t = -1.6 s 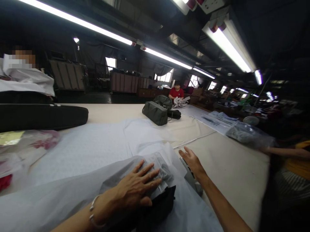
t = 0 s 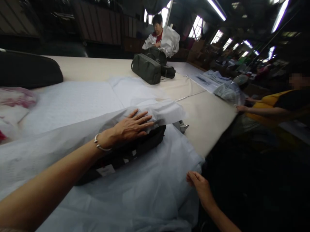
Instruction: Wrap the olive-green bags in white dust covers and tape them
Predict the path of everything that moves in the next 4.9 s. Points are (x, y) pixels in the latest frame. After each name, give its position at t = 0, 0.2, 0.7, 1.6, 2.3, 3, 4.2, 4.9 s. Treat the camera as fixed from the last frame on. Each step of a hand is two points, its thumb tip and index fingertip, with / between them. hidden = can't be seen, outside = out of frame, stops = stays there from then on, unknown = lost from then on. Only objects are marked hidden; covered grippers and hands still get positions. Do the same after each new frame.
white translucent dust cover: (116, 174) (115, 186) (124, 194) (118, 188) (113, 154) (108, 176) (90, 144) (109, 134)
left hand: (145, 133)/(152, 124) (145, 131)/(152, 124) (145, 131)/(154, 122) (147, 134)/(154, 124) (111, 116)/(120, 110) outside (138, 158)/(142, 137) (138, 118)/(136, 104)
right hand: (188, 172)/(187, 178) (201, 213)/(195, 219) (183, 220)/(183, 217) (206, 160)/(201, 150) (142, 100)/(143, 100) (146, 102)/(146, 101) (143, 102)/(146, 101) (172, 112)/(182, 105)

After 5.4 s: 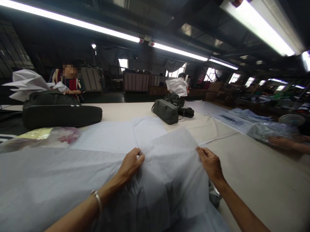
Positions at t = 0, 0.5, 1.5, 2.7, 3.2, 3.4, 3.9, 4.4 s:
white translucent dust cover: (136, 187) (136, 191) (146, 193) (161, 170) (151, 179) (149, 181) (153, 178) (148, 180)
left hand: (141, 155)/(141, 158) (141, 154)/(140, 159) (144, 153)/(140, 158) (142, 154)/(139, 158) (147, 148)/(142, 153) (147, 149)/(144, 153) (148, 151)/(143, 153) (149, 155)/(147, 153)
right hand: (197, 148)/(197, 154) (197, 162)/(193, 162) (214, 196)/(210, 200) (193, 140)/(192, 139) (200, 161)/(197, 163) (203, 160)/(203, 164) (210, 180)/(202, 175) (215, 177)/(213, 174)

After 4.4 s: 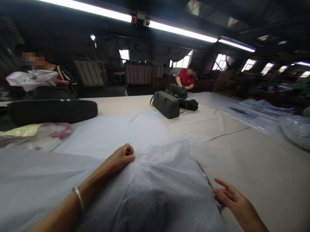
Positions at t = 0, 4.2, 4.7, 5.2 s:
white translucent dust cover: (131, 190) (124, 177) (127, 178) (101, 195)
strip of clear tape: hidden (140, 182) (143, 176) hidden
right hand: (218, 189)/(216, 182) (143, 181)/(142, 173) (144, 171)/(136, 167) (142, 146)/(141, 141)

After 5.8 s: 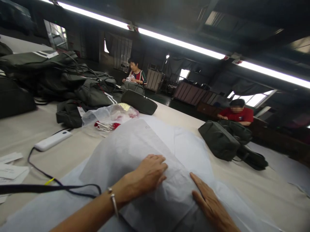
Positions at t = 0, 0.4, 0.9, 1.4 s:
white translucent dust cover: (143, 174) (137, 173) (125, 166) (132, 159)
left hand: (166, 177)/(167, 170) (69, 131)/(71, 119) (115, 141)/(117, 137) (146, 159)/(152, 149)
right hand: (193, 190)/(191, 176) (186, 174)/(186, 170) (148, 167)/(150, 154) (149, 153)/(146, 150)

